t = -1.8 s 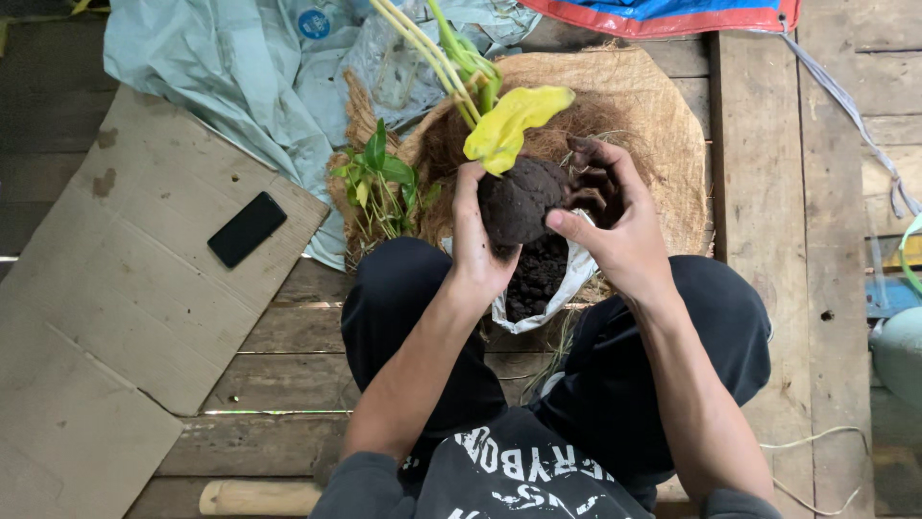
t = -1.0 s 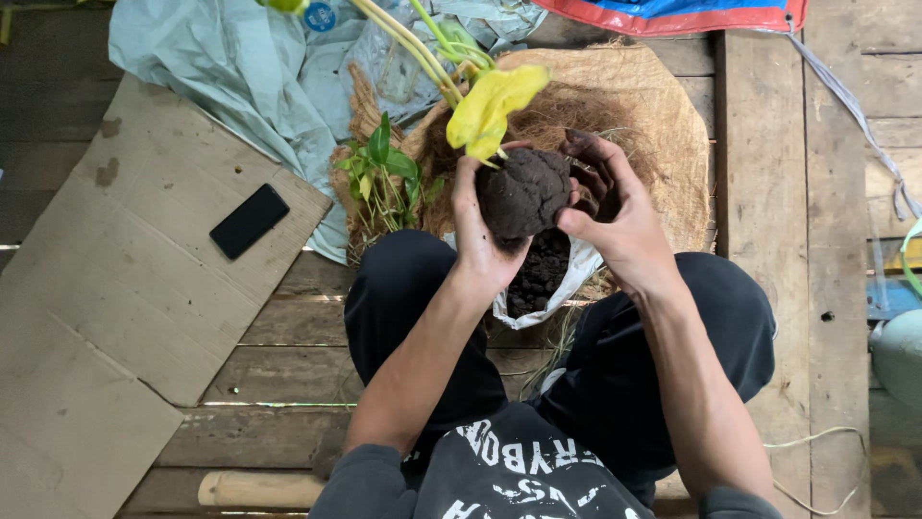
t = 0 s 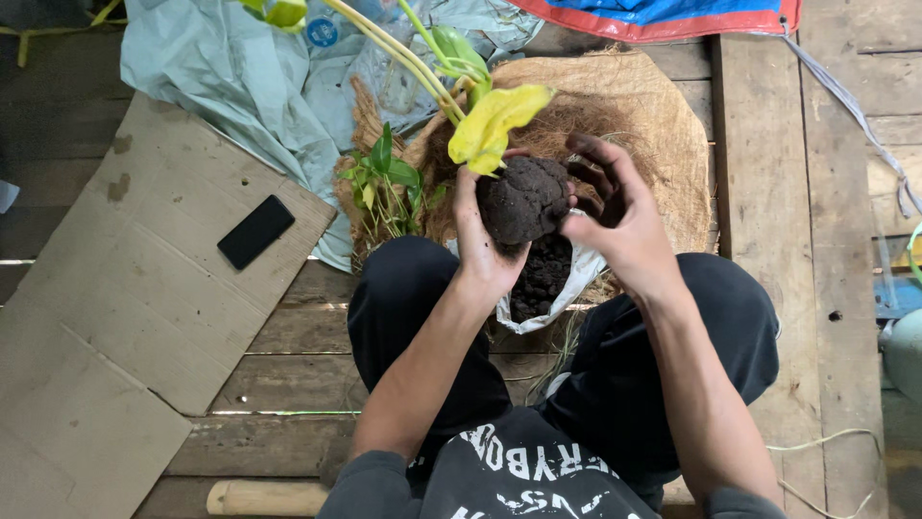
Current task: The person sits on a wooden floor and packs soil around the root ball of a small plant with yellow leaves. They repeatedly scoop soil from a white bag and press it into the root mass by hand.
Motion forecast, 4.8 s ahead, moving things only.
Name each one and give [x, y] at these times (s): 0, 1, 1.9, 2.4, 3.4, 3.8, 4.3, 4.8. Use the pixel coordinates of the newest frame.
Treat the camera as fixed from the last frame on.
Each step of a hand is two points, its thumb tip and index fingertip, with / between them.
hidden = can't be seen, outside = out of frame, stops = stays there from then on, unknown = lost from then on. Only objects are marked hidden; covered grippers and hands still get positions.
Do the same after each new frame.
left hand: [471, 162]/[522, 158] [472, 161]/[516, 156] [478, 171]/[515, 161] [471, 170]/[524, 170] [475, 182]/[514, 171] [482, 190]/[518, 177] [471, 194]/[510, 179] [461, 184]/[501, 164]
right hand: [558, 224]/[577, 141] [560, 215]/[570, 140] [575, 189]/[570, 164] [573, 200]/[570, 174] [525, 243]/[553, 174] [534, 236]/[551, 180] [546, 223]/[545, 180] [588, 195]/[588, 154]

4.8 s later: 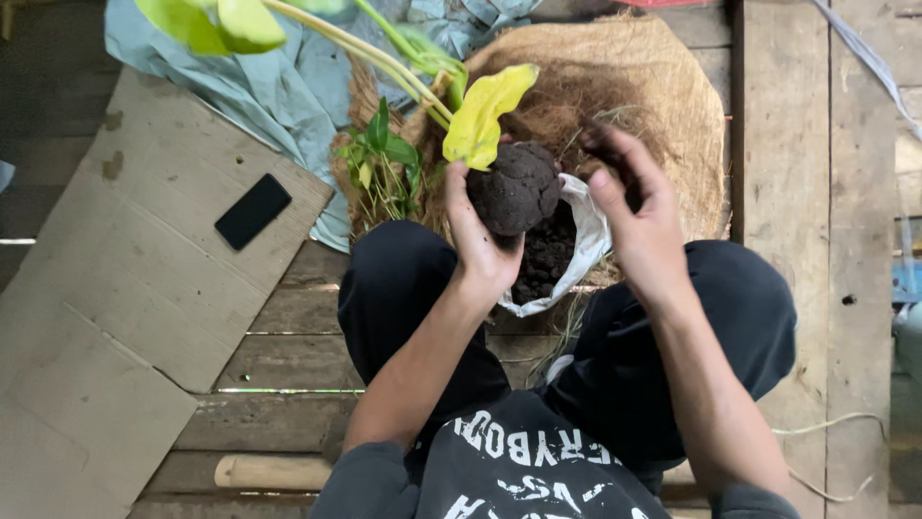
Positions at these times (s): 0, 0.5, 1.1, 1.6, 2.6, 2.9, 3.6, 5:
yellow-leaved plant with soil root ball: [513, 186] [519, 203] [509, 193] [515, 189] [489, 175] [500, 188] [529, 214] [544, 224]
dark soil clump: hidden hidden hidden hidden [604, 179] [615, 177] [613, 172] [624, 163]
left hand: [455, 162]/[498, 140] [469, 169]/[520, 159] [461, 159]/[511, 149] [466, 154]/[518, 146] [432, 142]/[488, 131] [447, 145]/[504, 140] [478, 161]/[547, 164] [498, 166]/[572, 176]
right hand: [589, 174]/[590, 129] [587, 138]/[586, 140] [580, 241]/[579, 238] [566, 244]/[574, 229] [597, 198]/[592, 177] [608, 196]/[605, 175] [619, 173]/[620, 160] [605, 174]/[600, 161]

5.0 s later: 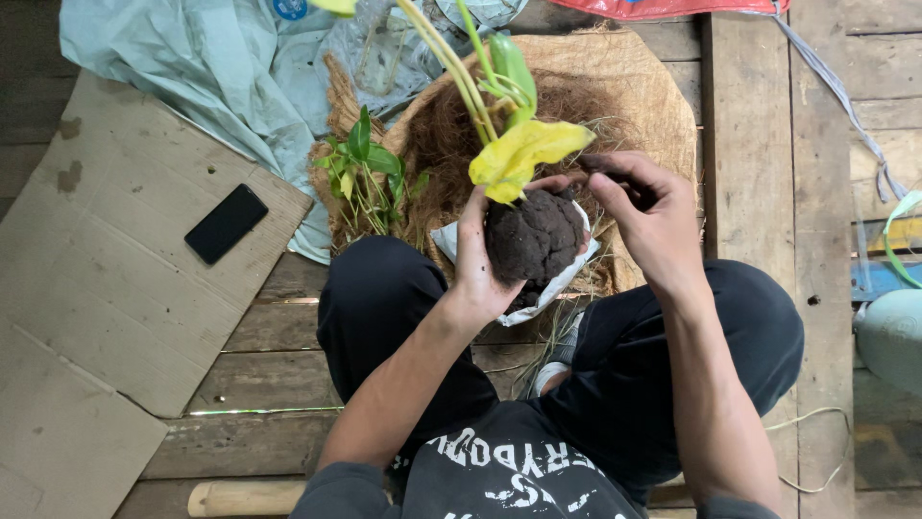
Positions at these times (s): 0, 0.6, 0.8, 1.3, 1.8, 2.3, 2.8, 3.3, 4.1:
yellow-leaved plant with soil root ball: [533, 234] [547, 245] [545, 245] [521, 216] [503, 204] [503, 210] [506, 212] [507, 207] [533, 212]
dark soil clump: [612, 172] [623, 182] [621, 177] [659, 84] [653, 70] [656, 67] [670, 80] [592, 189] [599, 170]
left hand: [486, 175]/[560, 185] [510, 186]/[578, 205] [502, 186]/[569, 200] [470, 158]/[550, 166] [454, 149]/[529, 150] [457, 155]/[528, 158] [463, 164]/[525, 165] [460, 168]/[523, 158] [495, 167]/[542, 162]
right hand: [593, 183]/[588, 169] [591, 182]/[578, 168] [602, 172]/[590, 161] [620, 87]/[619, 81] [625, 76]/[628, 56] [636, 69]/[641, 35] [641, 80]/[648, 38] [562, 190]/[553, 152] [569, 173]/[568, 154]

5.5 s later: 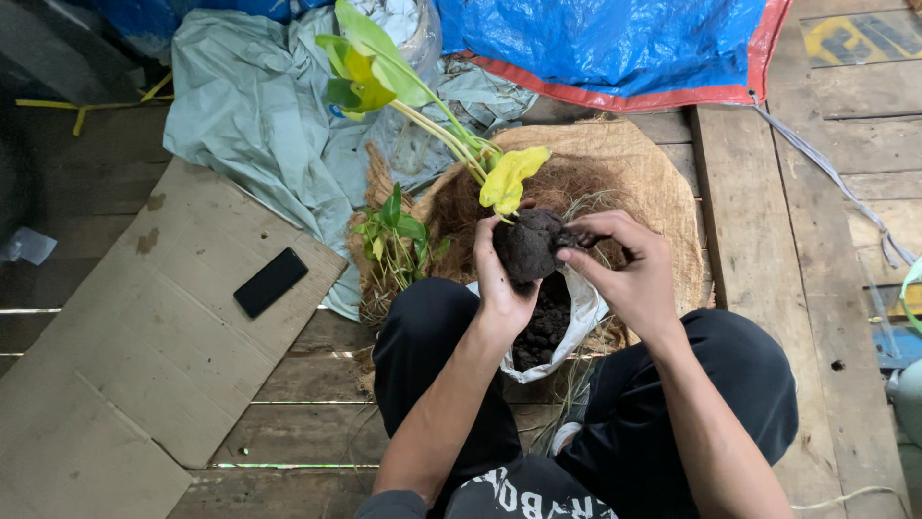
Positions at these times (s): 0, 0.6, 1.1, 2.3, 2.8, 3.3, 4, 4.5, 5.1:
dark soil clump: [579, 238] [600, 230] [602, 223] [572, 243] [580, 239] [579, 235] hidden hidden hidden
right hand: [562, 257]/[571, 228] [588, 236]/[594, 217] [586, 232]/[602, 196] [558, 262]/[560, 231] [552, 261]/[552, 231] [547, 262]/[550, 227] [549, 266]/[549, 246] [542, 263]/[553, 246] [545, 267]/[545, 242]

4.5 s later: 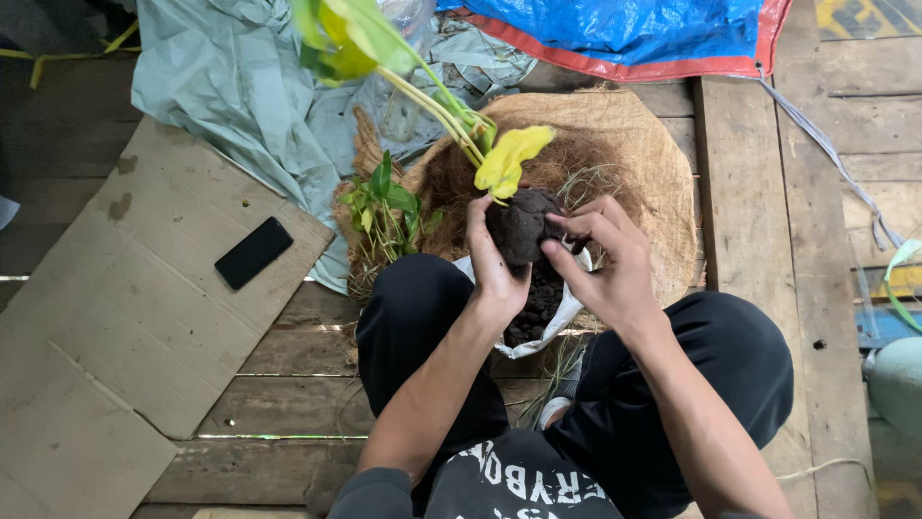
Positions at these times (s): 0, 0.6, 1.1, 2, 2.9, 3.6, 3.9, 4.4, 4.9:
yellow-leaved plant with soil root ball: [524, 223] [517, 224] [513, 221] [526, 222] [541, 235] [533, 221] [525, 218] stops
left hand: [485, 198]/[519, 190] [481, 198]/[519, 186] [475, 197]/[511, 187] [484, 200]/[518, 185] [503, 202]/[537, 195] [493, 193]/[530, 187] [485, 190]/[515, 188] [488, 188]/[514, 178] [486, 186]/[511, 181]
right hand: [548, 247]/[560, 229] [551, 251]/[552, 225] [539, 265]/[544, 223] [563, 245]/[568, 213] [555, 245]/[589, 166] [542, 252]/[572, 175] [552, 247]/[571, 176] [584, 229]/[595, 198] [539, 281]/[539, 264]

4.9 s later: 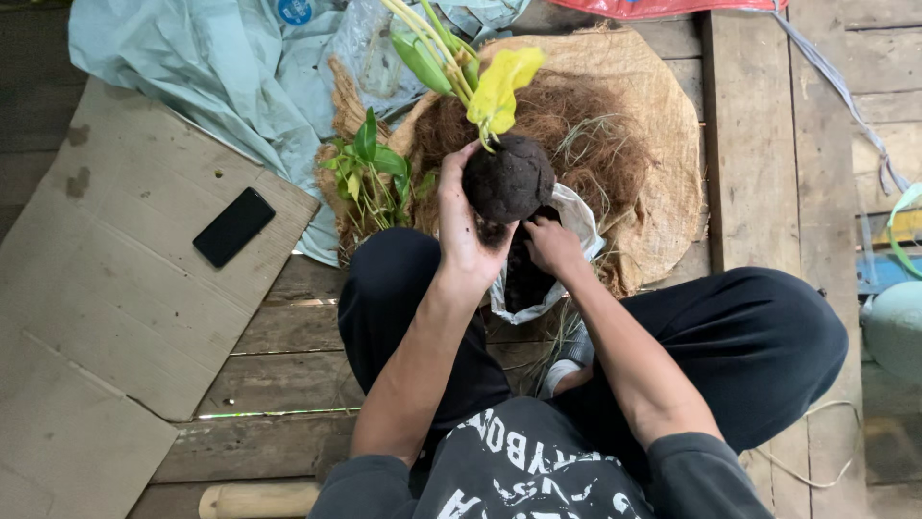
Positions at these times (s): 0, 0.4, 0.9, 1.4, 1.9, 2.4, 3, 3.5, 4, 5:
yellow-leaved plant with soil root ball: [507, 177] [507, 174] [524, 170] [489, 175] [496, 187] [503, 190] [502, 197] [520, 211] [538, 236] [505, 232]
dark soil clump: hidden hidden hidden [602, 192] [597, 187] [584, 168] [587, 144] [602, 178] [619, 201] [575, 191]
left hand: [462, 151]/[490, 144] [466, 146]/[492, 143] [483, 138]/[513, 136] [445, 147]/[475, 138] [456, 159]/[487, 151] [463, 163]/[496, 150] [461, 163]/[501, 152] [483, 165]/[535, 164] [495, 169]/[568, 178] [456, 170]/[515, 171]
right hand: [528, 243]/[527, 225] [528, 234]/[533, 221] [555, 223]/[569, 215] [599, 221]/[592, 184] [595, 189]/[580, 176] [593, 171]/[576, 151] [598, 155]/[586, 133] [600, 205]/[597, 167] [602, 227]/[603, 184] [544, 221]/[540, 191]

